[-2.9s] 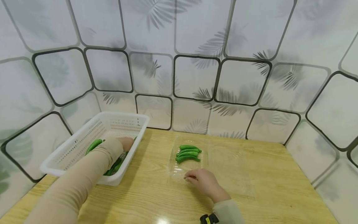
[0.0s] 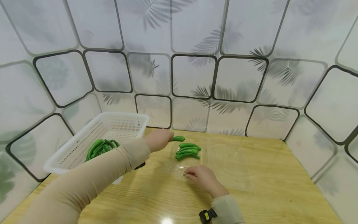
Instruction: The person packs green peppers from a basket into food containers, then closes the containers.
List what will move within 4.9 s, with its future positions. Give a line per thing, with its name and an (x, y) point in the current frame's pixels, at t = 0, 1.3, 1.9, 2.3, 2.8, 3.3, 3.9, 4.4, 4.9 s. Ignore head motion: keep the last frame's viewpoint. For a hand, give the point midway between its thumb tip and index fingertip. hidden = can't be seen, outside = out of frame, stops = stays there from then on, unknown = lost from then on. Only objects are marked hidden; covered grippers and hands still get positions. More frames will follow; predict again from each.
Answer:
green pepper: (177, 139) (193, 158) (193, 158) (192, 158) (188, 158) stops
left hand: (169, 141) (185, 160) (185, 161) (184, 159) (164, 133) (133, 123) (118, 133) (115, 144) (115, 149)

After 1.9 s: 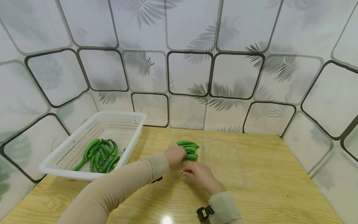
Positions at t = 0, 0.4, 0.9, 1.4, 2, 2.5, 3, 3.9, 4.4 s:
left hand: (182, 159) (181, 157) (160, 131) (130, 122) (114, 133) (112, 143) (112, 148) (109, 142) (106, 138)

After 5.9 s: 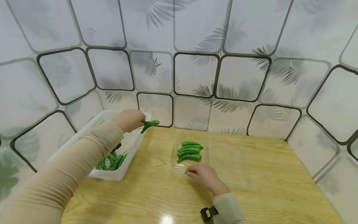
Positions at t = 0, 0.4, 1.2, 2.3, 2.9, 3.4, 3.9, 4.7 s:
bunch of green peppers: (149, 124) (163, 127) (180, 137) (188, 151) (193, 153) (195, 158) (196, 160) (189, 161)
left hand: (143, 126) (157, 130) (174, 138) (184, 152) (187, 156) (187, 159) (189, 159) (173, 130)

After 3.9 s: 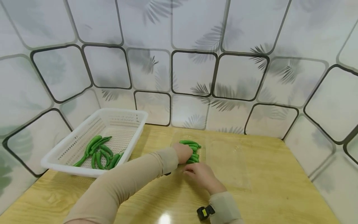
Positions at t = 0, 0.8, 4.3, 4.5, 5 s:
green pepper: hidden hidden (112, 125) (124, 122) (157, 129)
left hand: (187, 158) (170, 129) (113, 127) (123, 125) (157, 131)

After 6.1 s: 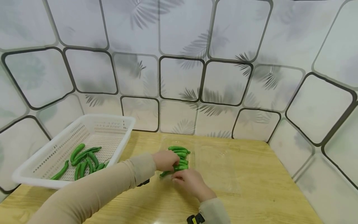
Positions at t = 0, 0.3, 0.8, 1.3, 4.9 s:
green pepper: (177, 167) (177, 169) (179, 168) (179, 168) (171, 172)
left hand: (174, 168) (174, 170) (176, 171) (175, 169) (81, 142)

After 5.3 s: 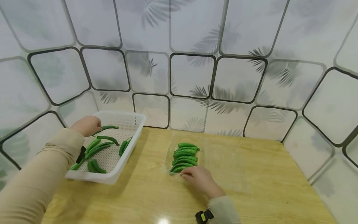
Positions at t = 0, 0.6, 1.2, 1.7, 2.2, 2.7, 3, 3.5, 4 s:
pair of green peppers: (107, 129) (110, 118) (119, 110) (141, 111) (165, 117) (179, 124) (183, 127) (187, 137) (188, 150)
left hand: (101, 130) (103, 121) (113, 114) (134, 115) (158, 122) (173, 128) (177, 131) (181, 140) (183, 152)

